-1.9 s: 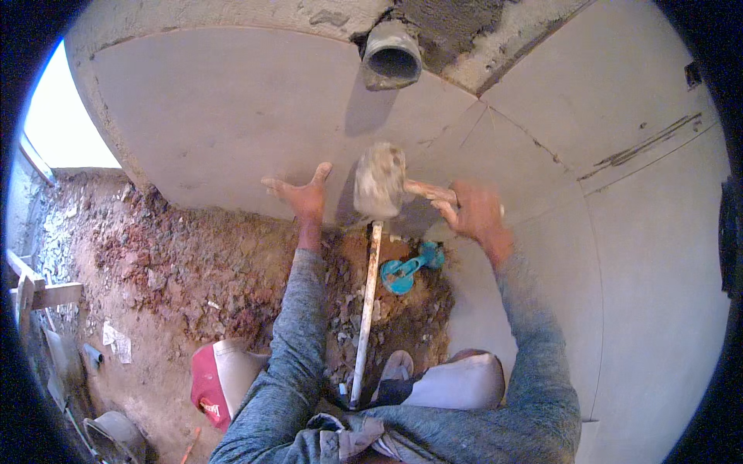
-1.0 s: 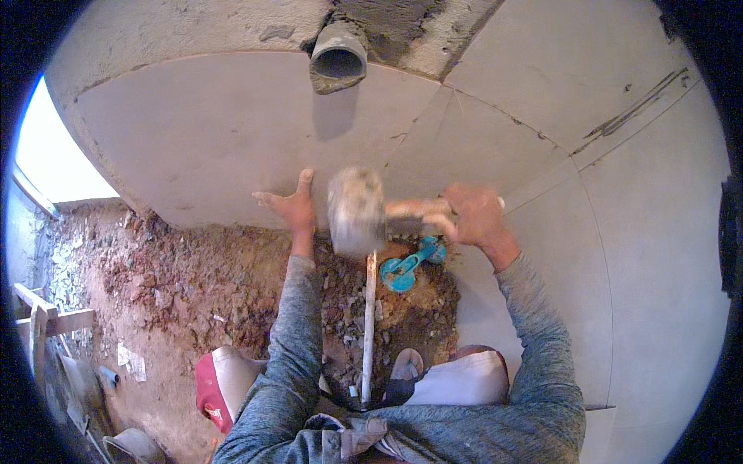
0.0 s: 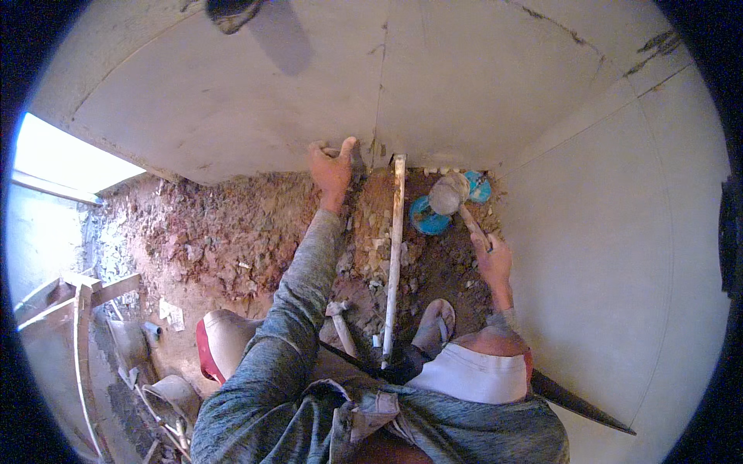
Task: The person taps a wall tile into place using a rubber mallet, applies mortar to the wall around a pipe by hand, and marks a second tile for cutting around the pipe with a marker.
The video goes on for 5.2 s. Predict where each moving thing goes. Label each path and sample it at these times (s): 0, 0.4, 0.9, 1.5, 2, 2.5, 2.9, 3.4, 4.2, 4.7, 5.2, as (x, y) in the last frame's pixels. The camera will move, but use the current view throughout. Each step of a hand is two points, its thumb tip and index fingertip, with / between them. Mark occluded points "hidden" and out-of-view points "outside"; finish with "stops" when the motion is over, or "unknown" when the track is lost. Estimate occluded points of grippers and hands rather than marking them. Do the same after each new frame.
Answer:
rubber mallet with wooden handle: (454, 201) (468, 225) (468, 244) stops
left hand: (351, 138)/(326, 145) (372, 142)/(351, 151) (372, 143)/(359, 147) (270, 261)/(264, 246) (238, 352)/(226, 346) (233, 382)/(241, 382) (236, 377)/(241, 379) (237, 385)/(244, 390) (252, 416)/(256, 420) (187, 314)/(189, 318) (201, 218)/(201, 213)
right hand: (474, 236)/(486, 237) (480, 257)/(487, 263) (481, 272)/(491, 272) (391, 257)/(399, 255) (372, 235)/(380, 236) (325, 200)/(338, 196) (316, 205)/(329, 199) (320, 203)/(331, 199) (321, 207)/(328, 210) (353, 223)/(362, 224) (378, 146)/(401, 134)

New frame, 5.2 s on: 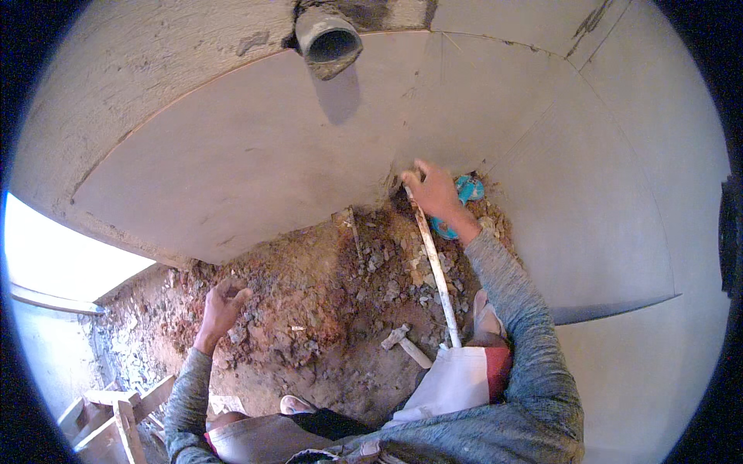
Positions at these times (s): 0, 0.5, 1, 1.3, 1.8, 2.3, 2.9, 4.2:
left hand: (248, 293)/(243, 288) (321, 296)/(315, 282) (323, 333)/(324, 321) (313, 353)/(323, 342) (291, 447)/(329, 421) (287, 450)/(316, 423) (272, 459)/(283, 418) (269, 429)/(268, 397)
right hand: (406, 176)/(417, 163) (404, 98)/(428, 62) (392, 143)/(400, 132) (422, 212)/(433, 213) (537, 334)/(541, 327) (420, 96)/(391, 50) (375, 100)/(378, 59) (379, 270)/(381, 252)

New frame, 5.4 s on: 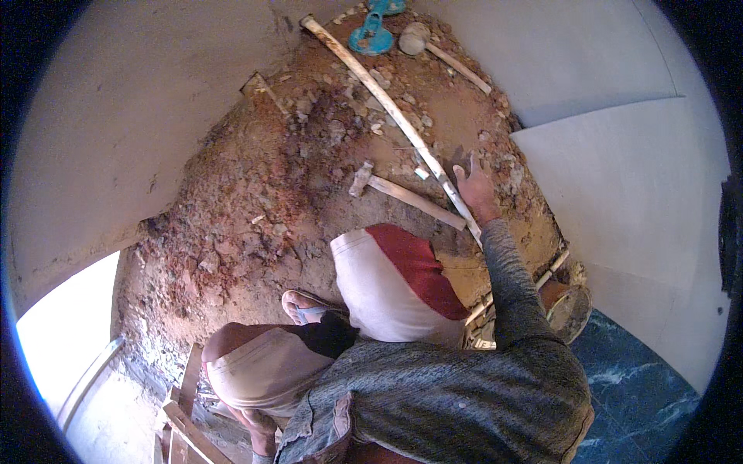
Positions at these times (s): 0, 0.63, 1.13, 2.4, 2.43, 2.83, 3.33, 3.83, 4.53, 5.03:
metal putty knife: hidden hidden hidden hidden hidden hidden hidden hidden (326, 439) (201, 346)
left hand: (253, 411)/(229, 384) (260, 393)/(228, 361) (286, 361)/(235, 342) (366, 382)/(375, 375) (372, 385)/(379, 379) (375, 389)/(381, 382) (353, 382)/(359, 376) (328, 375)/(333, 369) (341, 440)/(335, 427) (265, 366)/(261, 356)
right hand: (457, 168)/(477, 153) (451, 208)/(470, 195) (455, 209)/(461, 198) (309, 84)/(322, 66) (306, 86)/(319, 70) (335, 97)/(345, 87) (324, 117)/(334, 106) (278, 177)/(286, 164) (237, 298)/(245, 289) (222, 354)/(233, 344)

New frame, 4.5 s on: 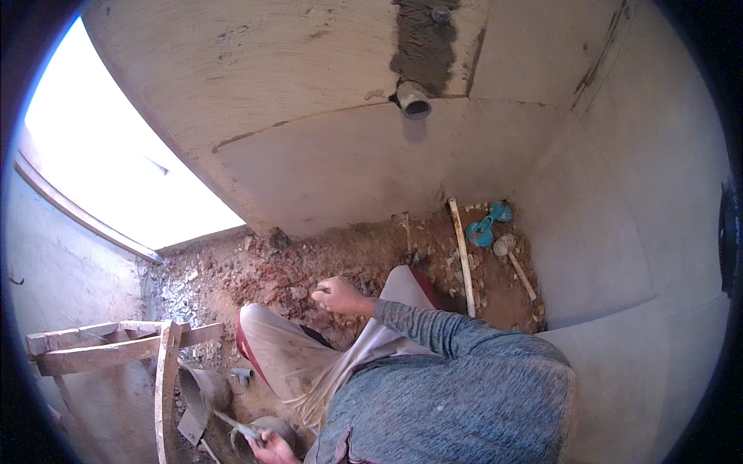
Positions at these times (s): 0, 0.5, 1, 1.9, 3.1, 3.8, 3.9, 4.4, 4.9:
rubber mallet with wooden handle: (509, 252) (509, 252) (509, 252) (509, 252) (502, 250) (499, 231) (463, 224) (257, 121) (210, 134)
metal putty knife: (238, 426) (299, 284) (343, 286) (352, 306) stops
left hand: (246, 437)/(252, 427) (307, 329)/(309, 324) (361, 314)/(351, 323) (345, 323)/(335, 324) (318, 290)/(312, 294) (303, 254)/(297, 263) (292, 246)/(286, 254) (264, 194)/(243, 191) (267, 196)/(247, 189)
right hand: (316, 296)/(321, 298) (297, 300)/(298, 306) (352, 299)/(356, 303) (449, 349)/(447, 349) (512, 273)/(523, 269) (496, 256)/(500, 257) (472, 249)/(474, 251) (298, 149)/(311, 150) (233, 151)/(249, 140)

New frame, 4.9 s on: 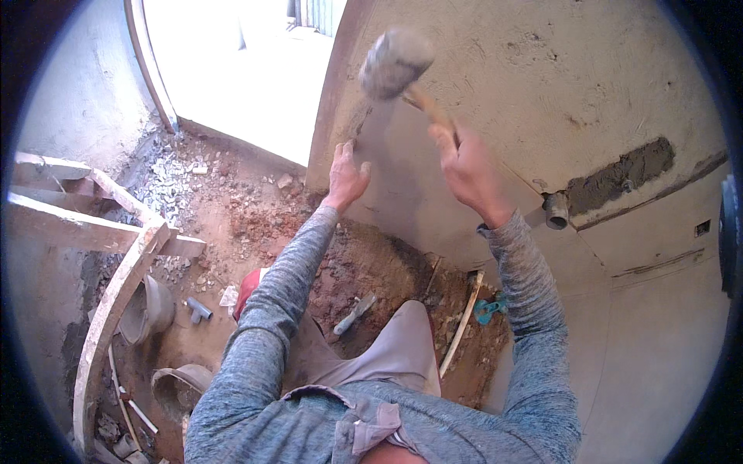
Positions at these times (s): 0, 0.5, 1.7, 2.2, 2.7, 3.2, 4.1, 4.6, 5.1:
rubber mallet with wooden handle: (403, 75) (484, 15) (448, 35) (445, 45) (442, 216) (463, 67) (420, 83) (407, 99) (397, 83)
right hand: (441, 131)/(450, 130) (464, 95)/(468, 100) (442, 114)/(450, 109) (435, 115)/(448, 117) (441, 251)/(442, 257) (461, 147)/(462, 158) (424, 131)/(436, 140) (426, 129)/(438, 136) (421, 125)/(436, 132)

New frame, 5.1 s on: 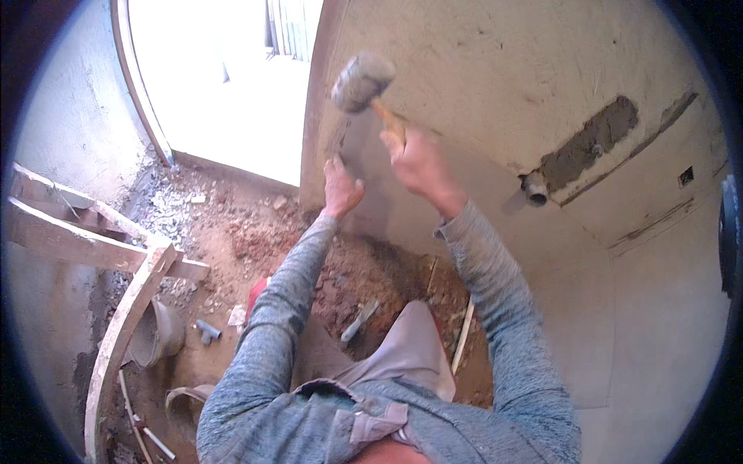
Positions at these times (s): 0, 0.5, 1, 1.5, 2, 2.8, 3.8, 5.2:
rubber mallet with wooden handle: (368, 90) (374, 54) (399, 38) (410, 173) (474, 251) (504, 269) (524, 242) (439, 342)
left hand: (360, 169)/(334, 145) (358, 181)/(336, 156) (362, 177)/(336, 154) (363, 174)/(333, 148) (372, 169)/(329, 147) (483, 196)/(494, 158) (499, 189)/(509, 148) (523, 219)/(543, 212)
right hand: (393, 123)/(408, 129) (391, 112)/(404, 115) (396, 107)/(412, 114) (419, 213)/(423, 219) (465, 279)/(460, 288) (492, 293)/(485, 297) (506, 259)/(509, 254) (426, 358)/(424, 360)

